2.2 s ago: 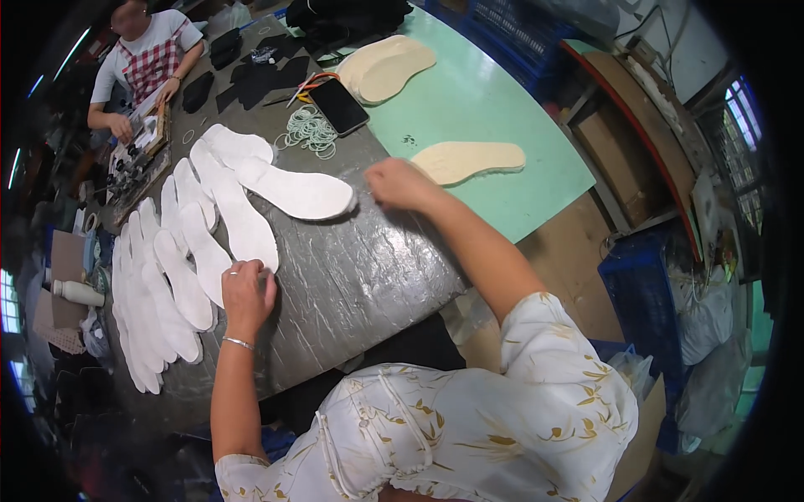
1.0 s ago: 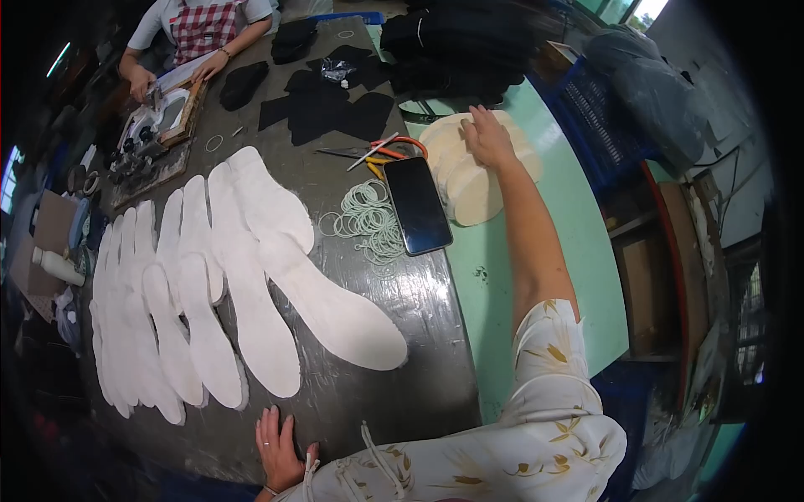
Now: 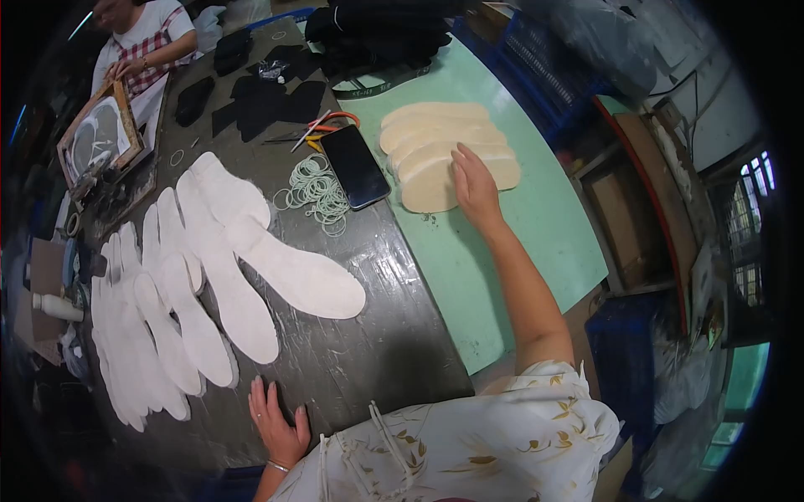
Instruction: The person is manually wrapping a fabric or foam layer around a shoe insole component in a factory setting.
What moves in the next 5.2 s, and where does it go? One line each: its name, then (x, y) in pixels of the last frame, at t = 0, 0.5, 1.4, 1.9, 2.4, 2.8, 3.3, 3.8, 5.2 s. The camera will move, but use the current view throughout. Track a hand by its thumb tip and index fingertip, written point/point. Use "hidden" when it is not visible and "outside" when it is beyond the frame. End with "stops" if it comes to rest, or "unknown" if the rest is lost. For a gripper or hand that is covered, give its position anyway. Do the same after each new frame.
white fleece insole: (295, 274) (295, 274) (236, 211) (198, 203) (160, 319) (222, 485) (319, 400) (328, 413) (328, 413)
left hand: (299, 412)/(271, 386) (298, 394)/(276, 376) (263, 270)/(251, 243) (278, 241)/(267, 216) (295, 332)/(292, 314) (215, 424)/(206, 415) (260, 432)/(245, 423) (263, 414)/(237, 395) outside
right hand: (456, 169)/(454, 157) (369, 311)/(369, 302) (258, 162)/(275, 155) (198, 152)/(215, 144) (123, 234)/(152, 203) (231, 481)/(228, 483) (424, 366)/(420, 369) (446, 315)/(436, 288) outside

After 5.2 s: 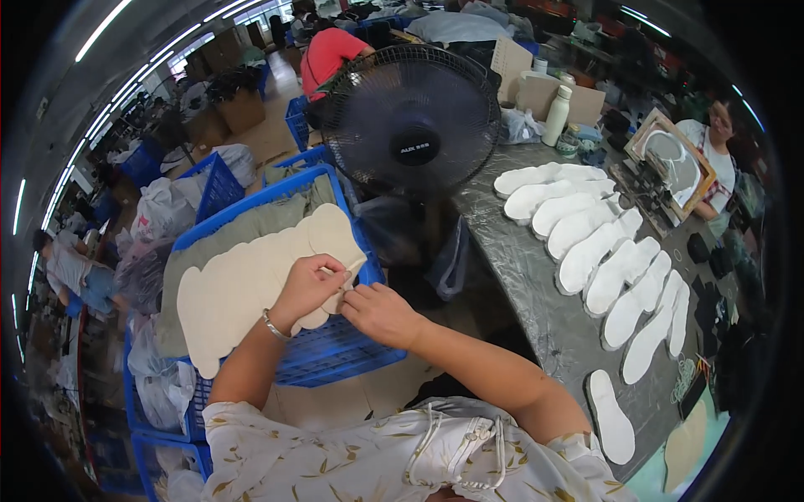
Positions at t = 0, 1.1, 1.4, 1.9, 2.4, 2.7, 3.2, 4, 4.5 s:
beige foam insole: (342, 279) (411, 99) (608, 274) (635, 390) (613, 414) stops
left hand: (345, 275)/(343, 276) (307, 55)/(309, 46) (568, 184)/(568, 181) (617, 311)/(613, 308) (599, 343)/(597, 320) (599, 346)/(598, 323) (596, 345)/(596, 325) (594, 349)/(594, 330) (594, 355)/(593, 337)
right hand: (355, 318)/(351, 310) (472, 273)/(474, 255) (635, 350)/(626, 330) (653, 438)/(646, 438) (631, 455)/(623, 463) stops

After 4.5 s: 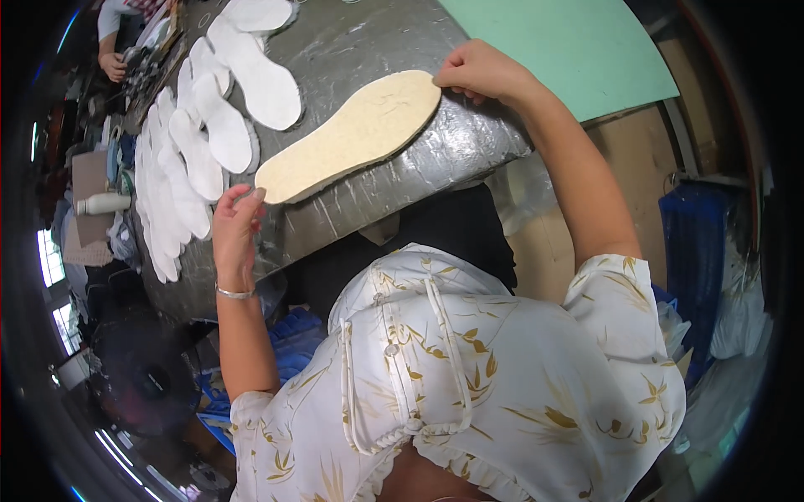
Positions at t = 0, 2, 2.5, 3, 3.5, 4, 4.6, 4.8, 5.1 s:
white fleece insole: (356, 171) (358, 170) (324, 138) (344, 170) (339, 170) (223, 220) (247, 178) (255, 195) (243, 204)
beige foam insole: (350, 137) (359, 136) (359, 150) (367, 175) (371, 195) (308, 159) (273, 133) (273, 152) (258, 159)
left hand: (259, 192)/(248, 187) (291, 181)/(284, 175) (286, 209)/(263, 197) (291, 219)/(275, 208) (281, 243)/(280, 231) (266, 122)/(290, 89) (217, 182)/(206, 158) (236, 198)/(225, 175) (243, 202)/(231, 181)
right hand: (436, 81)/(451, 88) (447, 77)/(463, 83) (472, 98)/(472, 94) (492, 141)/(486, 133) (448, 95)/(433, 86) (319, 93)/(271, 101) (341, 148)/(309, 101) (304, 166)/(289, 151) (273, 169)/(256, 163)

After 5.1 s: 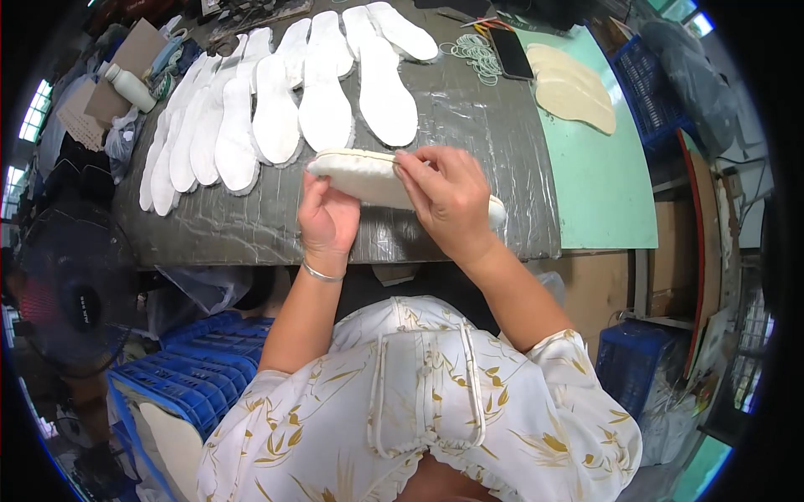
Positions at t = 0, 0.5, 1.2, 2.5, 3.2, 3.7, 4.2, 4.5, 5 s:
white fleece insole: (389, 186) (386, 188) (398, 193) (430, 211) (415, 215) (413, 215) (433, 209) (435, 212) (447, 210)
beige foam insole: (383, 156) (385, 156) (397, 166) (431, 192) (413, 199) (417, 194) (434, 191) (437, 195) (449, 192)
left hand: (324, 181)/(324, 154) (327, 186)/(327, 161) (360, 197)/(348, 156) (378, 214)/(392, 196) (382, 214)/(395, 196) (380, 214)/(397, 198) (378, 215)/(403, 193) (384, 217)/(411, 196) (427, 219)/(437, 191)
right hand: (406, 174)/(403, 160) (405, 177)/(404, 168) (420, 186)/(419, 178) (457, 196)/(456, 171) (438, 210)/(434, 198) (435, 206)/(435, 200) (474, 195)/(471, 176) (466, 207)/(467, 198) (462, 211)/(464, 199)

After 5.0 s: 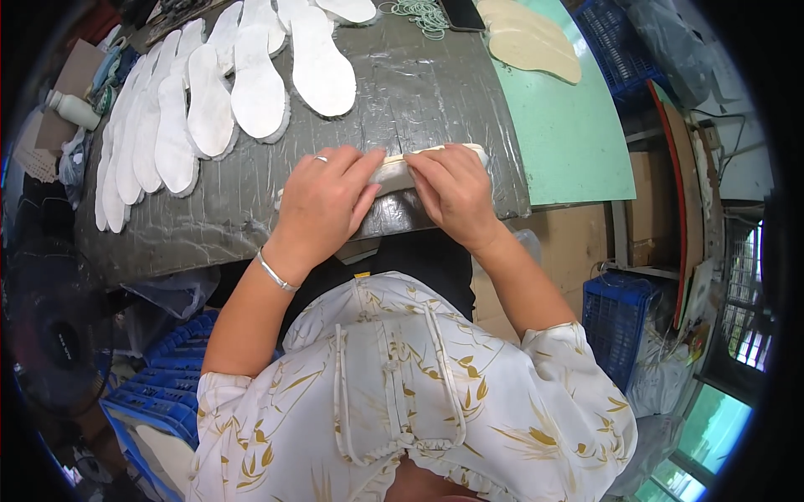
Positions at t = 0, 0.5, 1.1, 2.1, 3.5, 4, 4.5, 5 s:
white fleece insole: (394, 178) (393, 177) (401, 185) (427, 186) (426, 186) (368, 181) (423, 194) (432, 191)
beige foam insole: (394, 158) (397, 157) (406, 163) (429, 169) (431, 167) (358, 174) (319, 189) (435, 177)
left hand: (373, 190)/(380, 158) (378, 183)/(384, 162) (382, 182)/(396, 166) (412, 183)/(415, 169) (417, 184)/(422, 165) (432, 188)/(439, 172) (407, 190)/(425, 169) (416, 199)/(427, 181)
right hand: (413, 176)/(413, 164) (410, 173)/(415, 168) (418, 173)/(420, 164) (444, 183)/(449, 178) (446, 187)/(449, 178) (465, 176)/(460, 166) (442, 195)/(439, 182) (444, 187)/(449, 182)

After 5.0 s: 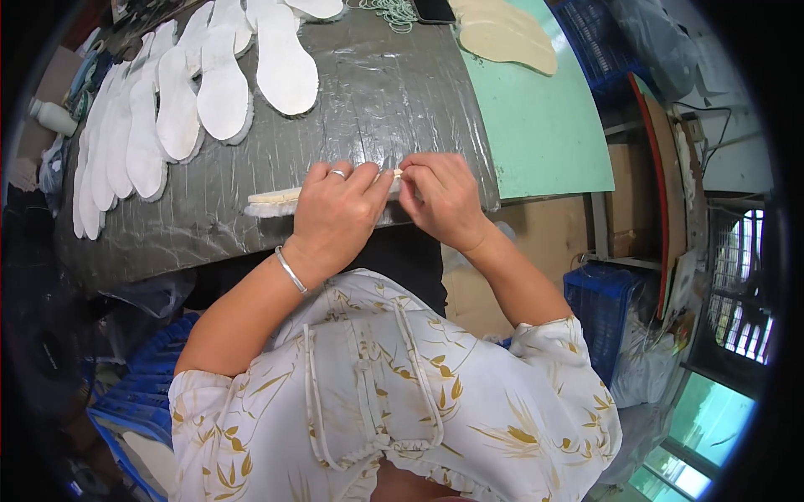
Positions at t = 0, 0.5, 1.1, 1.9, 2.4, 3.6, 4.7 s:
white fleece insole: (393, 187) (402, 190) (401, 190) (359, 165) (271, 124) (243, 118) (295, 121)
beige foam insole: (396, 173) (403, 174) (403, 173) (379, 163) (286, 122) (187, 70) (256, 76)
left hand: (376, 196)/(388, 178) (378, 193)/(386, 182) (380, 192)/(386, 181) (391, 108)/(398, 109) (285, 17)/(291, 49) (187, 40)/(200, 57) (221, 44)/(319, 39)
right hand: (406, 183)/(411, 177) (444, 171)/(443, 148) (437, 185)/(441, 179) (428, 116)/(436, 88) (323, 45)/(300, 18) (287, 173)/(271, 159) (312, 80)/outside

